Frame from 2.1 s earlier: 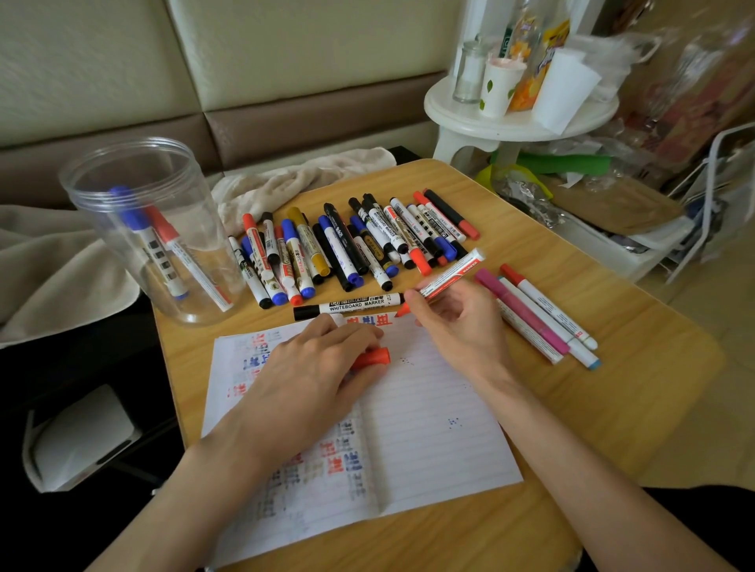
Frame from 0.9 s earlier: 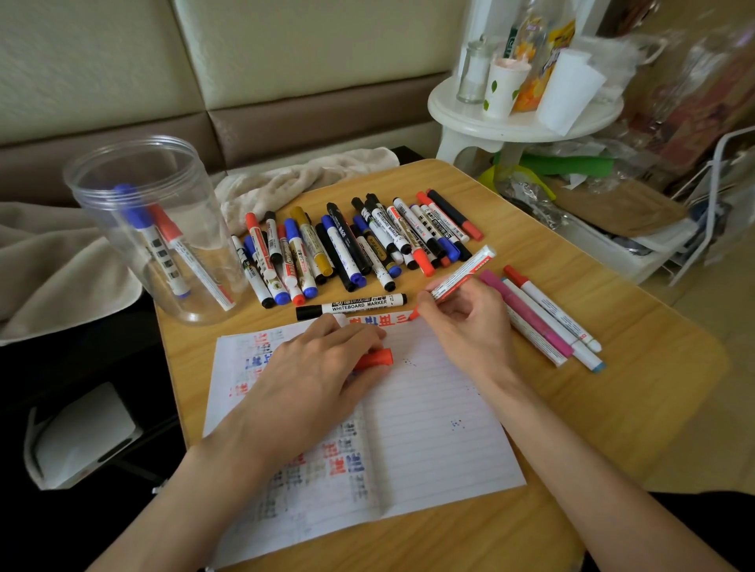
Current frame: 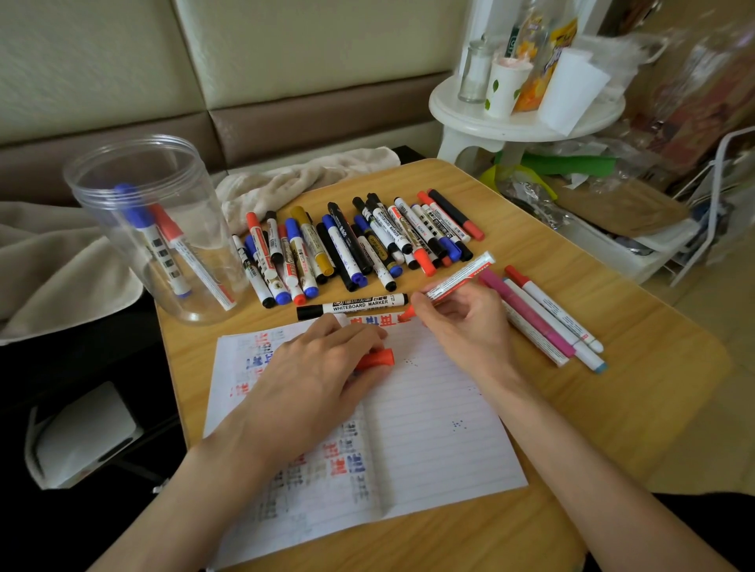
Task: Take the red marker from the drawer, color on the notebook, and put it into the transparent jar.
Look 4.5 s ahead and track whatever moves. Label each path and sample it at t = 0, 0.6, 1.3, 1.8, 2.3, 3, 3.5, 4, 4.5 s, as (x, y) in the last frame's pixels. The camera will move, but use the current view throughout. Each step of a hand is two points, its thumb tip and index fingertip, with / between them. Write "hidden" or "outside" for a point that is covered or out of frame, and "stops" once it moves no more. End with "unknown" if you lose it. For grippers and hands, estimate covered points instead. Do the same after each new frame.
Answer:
red whiteboard marker with white barrel: (452, 282) (456, 280) (465, 277) (442, 282) (399, 296) (382, 309) (371, 312) (381, 306) (401, 301)
left hand: (389, 364)/(387, 339) (388, 363)/(387, 338) (390, 357)/(385, 337) (387, 334)/(377, 325) (369, 316)/(370, 306) (340, 310)/(354, 305) (325, 310)/(340, 307) (337, 306)/(352, 299) (371, 314)/(373, 300)
right hand: (414, 298)/(414, 297) (419, 296)/(421, 298) (428, 292)/(428, 288) (404, 300)/(404, 297) (425, 277)/(406, 288) (398, 316)/(388, 295) (385, 316)/(377, 299) (393, 311)/(385, 294) (418, 311)/(412, 286)

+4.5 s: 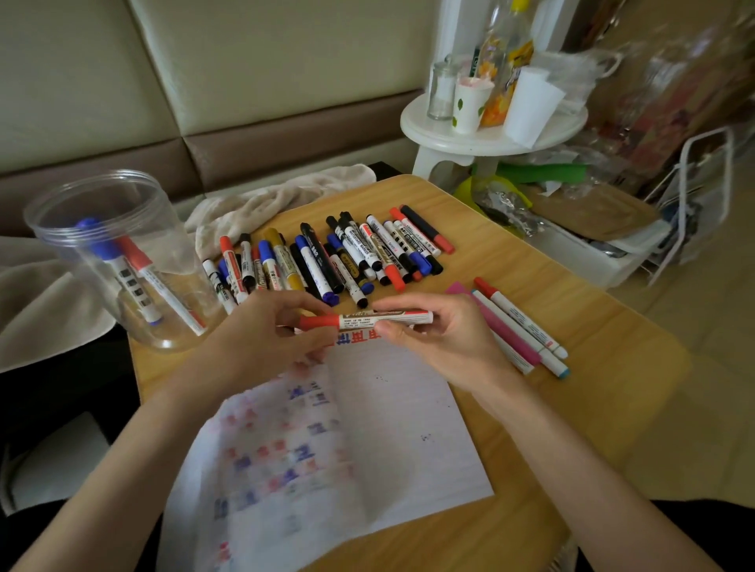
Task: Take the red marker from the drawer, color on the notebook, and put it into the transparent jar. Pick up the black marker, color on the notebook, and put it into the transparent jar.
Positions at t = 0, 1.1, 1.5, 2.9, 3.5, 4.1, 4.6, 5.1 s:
red whiteboard marker with white barrel: (366, 320) (415, 312) (408, 316) outside (65, 202) (114, 300) stops
slim white marker with red cap: (520, 317) (505, 307) (504, 287) outside (82, 173) (118, 245) (144, 295) (144, 295)
left hand: (336, 334)/(338, 320) (395, 290)/(402, 287) (390, 287)/(401, 287) outside (91, 167)/(69, 142) (133, 191)/(117, 171) (321, 307)/(331, 275) (340, 301)/(348, 278)
right hand: (383, 329)/(377, 304) (507, 300)/(511, 294) (498, 283)/(502, 284) (280, 369)/(271, 354) (276, 370)/(270, 353) (277, 369)/(271, 352) (321, 337)/(313, 315) (417, 270)/(421, 248)

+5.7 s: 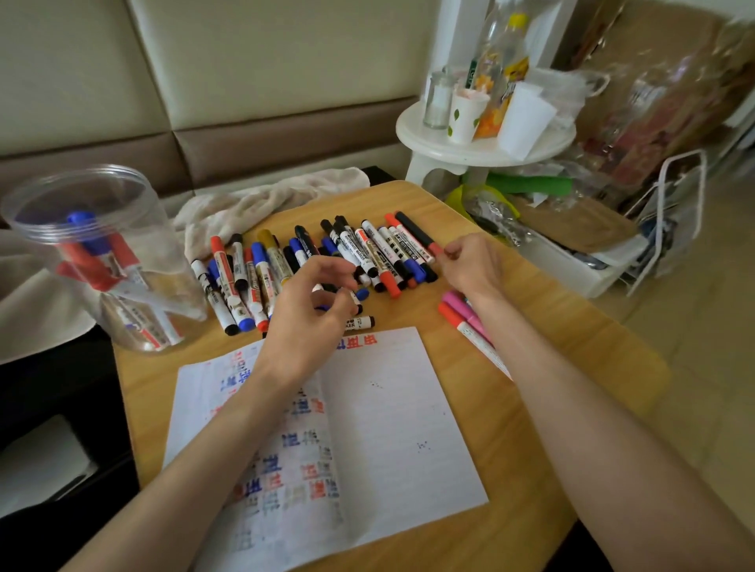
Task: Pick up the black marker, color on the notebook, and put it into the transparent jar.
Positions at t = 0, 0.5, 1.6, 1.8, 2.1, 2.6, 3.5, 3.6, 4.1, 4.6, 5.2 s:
black marker with red cap: (420, 236) (377, 226) (501, 291) (455, 311) (435, 306) (424, 303) stops
left hand: (344, 289)/(354, 267) (368, 285)/(371, 271) (320, 342)/(326, 367) (344, 364)/(348, 360) (361, 377)/(360, 372) (364, 382)/(360, 373) stops
right hand: (434, 245)/(444, 258) (409, 267)/(406, 260) (473, 278)/(458, 294) (422, 305)/(418, 313) (406, 308)/(405, 311) (397, 309)/(401, 310) (393, 315)/(398, 314) (396, 314)/(400, 312) (395, 317)/(399, 316) (393, 320)/(398, 316) (394, 314)/(397, 310)

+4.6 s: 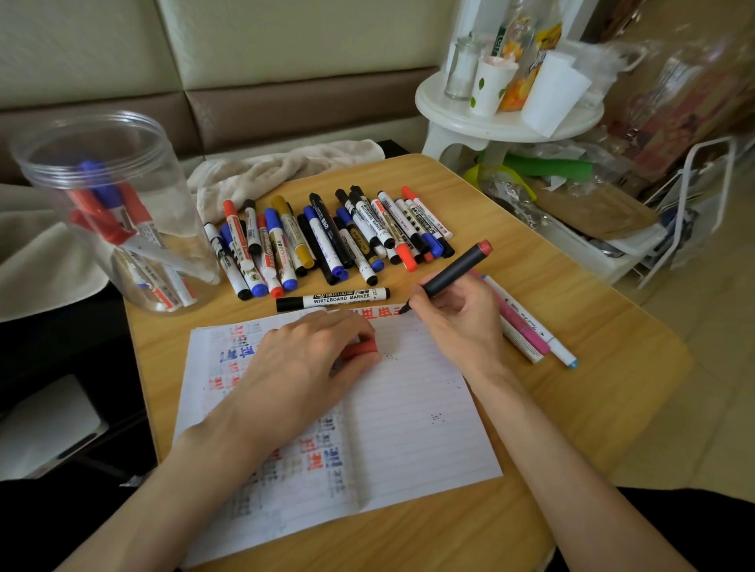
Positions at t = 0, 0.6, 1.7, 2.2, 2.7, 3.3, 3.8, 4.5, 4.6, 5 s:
black marker with red cap: (447, 276) (446, 275) (448, 276) (452, 275) (454, 274) (423, 290) (402, 300) (387, 310) (386, 311) (344, 259)
left hand: (381, 351)/(375, 343) (380, 351)/(374, 339) (381, 350)/(374, 340) (382, 351)/(376, 340) (378, 338)/(374, 321) (374, 323)/(372, 306) (370, 319)/(370, 299) (334, 305)/(349, 294) (332, 305)/(346, 296) (311, 251)/(314, 234)
right hand: (410, 291)/(416, 287) (412, 285)/(415, 281) (411, 291)/(414, 286) (416, 288)/(421, 284) (418, 286)/(418, 279) (394, 311)/(392, 298) (413, 280)/(387, 293) (398, 318)/(391, 298) (395, 318)/(388, 298) (366, 310)/(375, 264)

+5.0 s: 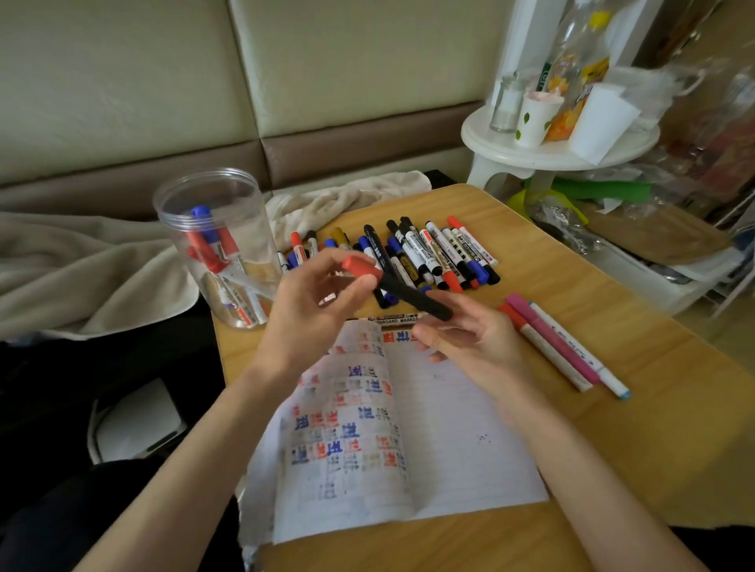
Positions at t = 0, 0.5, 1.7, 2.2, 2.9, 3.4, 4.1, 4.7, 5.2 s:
black marker with red cap: (398, 288) (174, 102) (242, 277) stops
white marker with black cap: (470, 254) (470, 254) (470, 254) (470, 253) (400, 270) (490, 326) (547, 301) (520, 303) (515, 303)
left hand: (372, 282)/(374, 267) (132, 49)/(137, 26) (420, 309)/(429, 276) (393, 307)/(403, 288) (431, 298)/(441, 318) (457, 352)/(454, 358) (434, 348)/(440, 351) (442, 376)/(440, 375) (444, 381)/(441, 374)
right hand: (417, 334)/(425, 292) (372, 345)/(370, 324) (403, 335)/(401, 316) (471, 267)/(481, 260) (433, 324)/(439, 315) (471, 322)/(462, 344) (524, 298)/(510, 303) (483, 311)/(483, 307) (480, 311)/(480, 309)

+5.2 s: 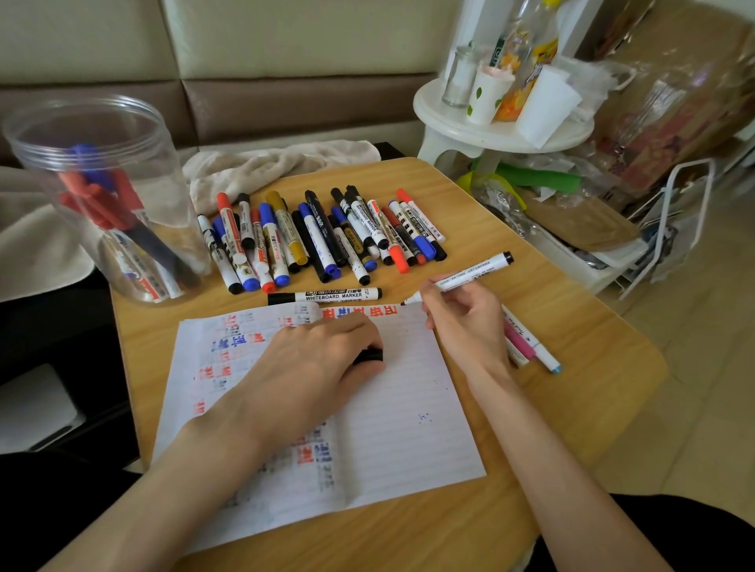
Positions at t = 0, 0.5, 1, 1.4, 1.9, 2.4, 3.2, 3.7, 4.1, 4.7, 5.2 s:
white marker with black cap: (460, 278) (460, 280) (460, 281) (457, 281) (461, 281) (457, 282) (466, 280) (465, 280) (463, 279) (427, 299) (385, 308)
left hand: (386, 359)/(383, 352) (385, 359)/(382, 352) (384, 359)/(380, 352) (384, 360)/(381, 353) (384, 360)/(382, 351) (387, 360)/(383, 350) (387, 361)/(384, 352) (386, 359)/(383, 351) (377, 331)/(375, 306) (374, 326)/(367, 307) (344, 307)/(345, 295)
right hand: (425, 286)/(426, 284) (424, 287)/(427, 288) (425, 289)/(426, 287) (418, 295)/(420, 292) (425, 288)/(427, 285) (420, 290)/(422, 288) (428, 289)/(426, 289) (426, 293)/(427, 295) (420, 291)/(418, 288) (385, 315)/(384, 306) (402, 319)/(398, 298)

